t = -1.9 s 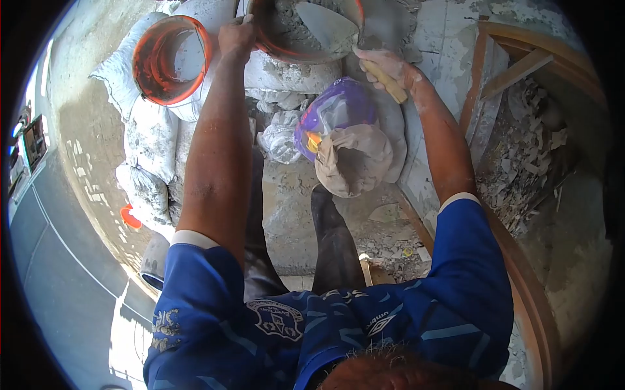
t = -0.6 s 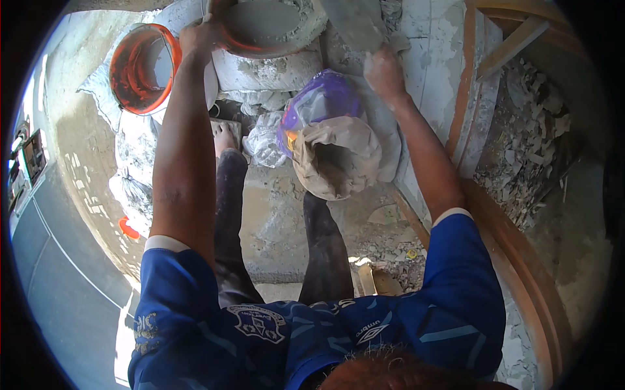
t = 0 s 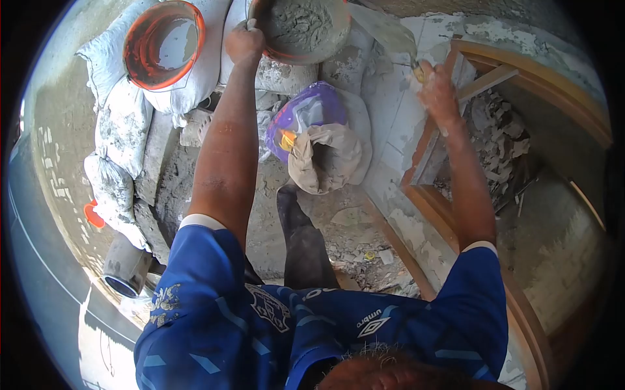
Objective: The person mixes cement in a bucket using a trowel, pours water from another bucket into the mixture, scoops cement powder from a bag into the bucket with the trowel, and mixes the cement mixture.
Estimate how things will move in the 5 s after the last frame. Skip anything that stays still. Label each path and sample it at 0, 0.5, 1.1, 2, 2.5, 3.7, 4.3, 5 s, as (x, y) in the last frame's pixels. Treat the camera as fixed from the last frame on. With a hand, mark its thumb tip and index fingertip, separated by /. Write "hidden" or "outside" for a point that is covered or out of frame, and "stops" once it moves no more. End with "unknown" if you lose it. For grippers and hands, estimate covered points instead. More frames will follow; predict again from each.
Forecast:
wooden-handled trowel: (398, 41) (365, 41) (321, 46) (336, 62) (394, 125) (394, 159) (392, 162) (310, 22)
orange bucket of water: (164, 46) (164, 46) (164, 46) (167, 45) (169, 31) outside outside (145, 30)
left hand: (252, 22)/(249, 23) (246, 33)/(247, 33) (246, 32)/(246, 34) (164, 73)/(163, 72) (151, 83)/(139, 71) outside outside (145, 56)/(143, 56)
right hand: (417, 80)/(424, 70) (343, 14)/(347, 9) (330, 54)/(337, 61) (332, 85)/(345, 83) (377, 157)/(388, 152) (378, 192)/(386, 191) (374, 194)/(379, 192) (321, 43)/(324, 37)

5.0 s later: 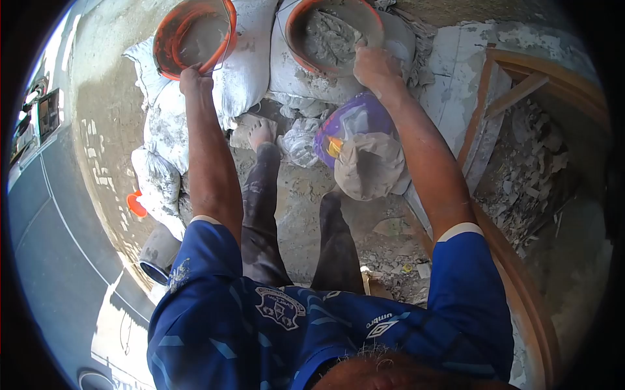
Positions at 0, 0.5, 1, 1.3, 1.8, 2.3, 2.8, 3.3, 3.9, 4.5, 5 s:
wooden-handled trowel: (352, 35) (325, 24) (341, 7) (353, 56) (367, 12) (364, 9) (357, 38) (319, 60) (340, 42) (338, 28) (330, 23)
orange bucket of water: (195, 38) (197, 49) (222, 40) (239, 38) stops
left hand: (197, 62)/(195, 61) (204, 67)/(207, 68) (219, 67)/(219, 67) (231, 62)/(228, 63) (205, 60)/(205, 61) (261, 83)/(244, 82) (303, 63)/(306, 61) (304, 63)/(307, 66) (307, 60)/(311, 64) (303, 50)/(309, 54) (307, 50)/(312, 54)
right hand: (364, 56)/(366, 50) (350, 45)/(350, 38) (364, 27)/(367, 23) (362, 70)/(364, 65) (380, 44)/(381, 43) (376, 38)/(378, 36) (373, 49)/(376, 49) (332, 70)/(327, 69) (347, 68)/(349, 60) (366, 53)/(367, 49) (361, 32)/(364, 34)

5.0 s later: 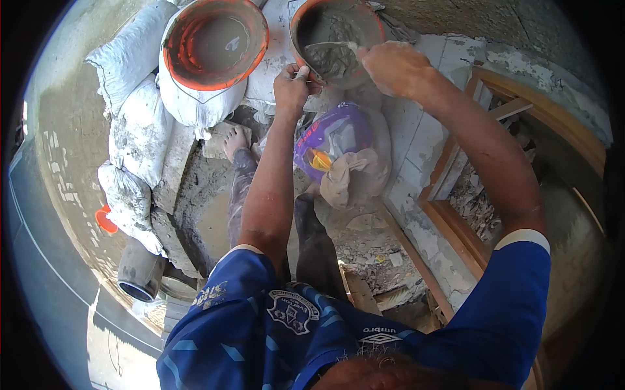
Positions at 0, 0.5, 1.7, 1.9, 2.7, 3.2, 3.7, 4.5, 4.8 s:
wooden-handled trowel: (342, 45) (373, 67) (382, 48) (340, 52) (353, 21) (377, 41) (353, 83) (358, 62) (348, 58)
right hand: (376, 62)/(376, 62) (389, 83)/(384, 76) (386, 86)/(378, 81) (358, 85)/(356, 78) (378, 45)/(377, 44) (398, 68)/(395, 64) (358, 102)/(353, 94) (375, 84)/(362, 74) (348, 93)/(350, 90)

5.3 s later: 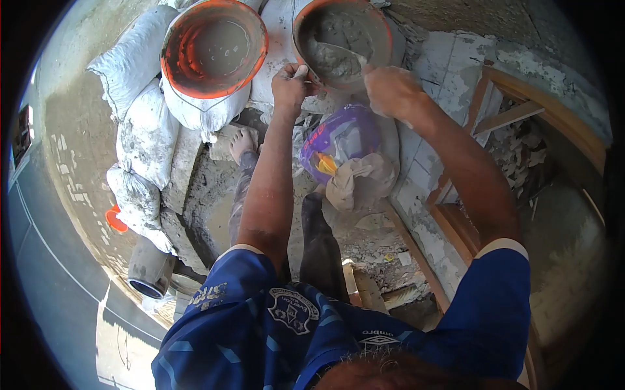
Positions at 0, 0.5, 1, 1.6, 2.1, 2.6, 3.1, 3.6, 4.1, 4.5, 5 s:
wooden-handled trowel: (349, 55) (345, 47) (374, 49) (335, 74) (368, 69) (378, 71) (388, 50) (383, 27) (368, 83) (346, 74) (379, 58)
right hand: (375, 86)/(376, 83) (381, 64)/(383, 64) (405, 71)/(387, 60) (343, 89)/(337, 81) (381, 80)/(367, 70) (391, 105)/(389, 94) (410, 80)/(403, 66) (402, 47)/(395, 35) (378, 97)/(373, 92) (353, 91)/(344, 83) (393, 99)/(396, 87)

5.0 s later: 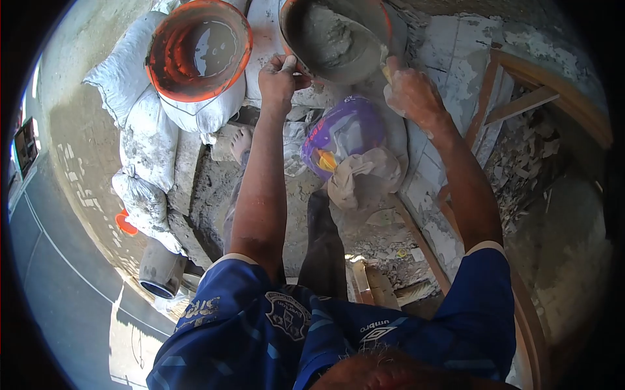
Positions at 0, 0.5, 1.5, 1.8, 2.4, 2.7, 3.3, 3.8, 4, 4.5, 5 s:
wooden-handled trowel: (371, 43) (387, 56) (390, 70) (413, 86) (425, 81) (411, 61) (435, 134) (405, 239) (398, 220) (410, 183) (421, 173)
orange bucket of cement mix: (336, 35) (339, 32) (342, 39) (341, 39) (340, 34) (331, 38) (335, 44) (322, 70) stops
purple and brown paper cement bag: (352, 153) (352, 153) (352, 153) (352, 153) (352, 153) (352, 153) (352, 153) (349, 157) (349, 152) (344, 158) (334, 156)
left hand: (292, 56)/(297, 61) (295, 57)/(301, 62) (294, 56)/(305, 63) (294, 57)/(303, 62) (292, 54)/(299, 59) (287, 70)/(294, 75) (294, 75)/(296, 77) (366, 209)/(341, 184) (369, 210)/(353, 196) (351, 219)/(349, 215) (331, 206)/(337, 200)
right hand: (391, 87)/(393, 74) (398, 100)/(406, 90) (403, 97)/(406, 89) (417, 116)/(421, 109) (429, 116)/(439, 109) (416, 98)/(420, 91) (437, 169)/(437, 172) (405, 273)/(412, 261) (395, 259)/(402, 249) (379, 199)/(380, 197) (390, 202)/(389, 201)

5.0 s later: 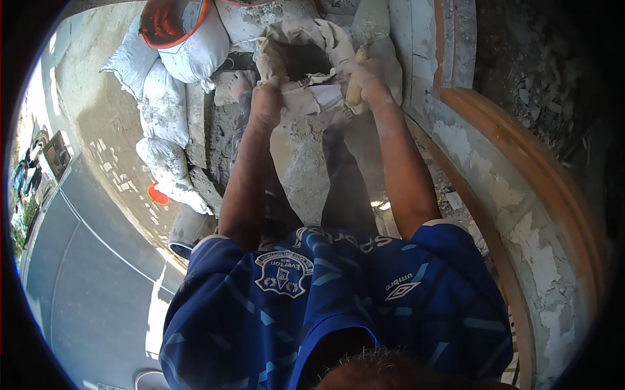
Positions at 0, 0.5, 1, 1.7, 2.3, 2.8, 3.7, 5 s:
wooden-handled trowel: (369, 31) (364, 44) (333, 36) (353, 26) outside (398, 1) hidden hidden
purple and brown paper cement bag: (307, 63) (318, 75) (292, 65) (302, 99) (333, 44) (337, 34) (325, 27) (332, 28)
left hand: (278, 80)/(287, 77) (291, 101)/(287, 100) (267, 84)/(269, 82) (282, 122)/(282, 113) (291, 56)/(291, 48) (296, 26)/(300, 27) (297, 35)/(304, 40) (295, 26)/(302, 29)
right hand: (345, 69)/(348, 71) (341, 96)/(349, 98) (329, 84)/(351, 79) (349, 75)/(357, 75) (375, 26)/(386, 20) (400, 38)/(424, 51) (332, 10)/(343, 5) (345, 12)/(345, 6)

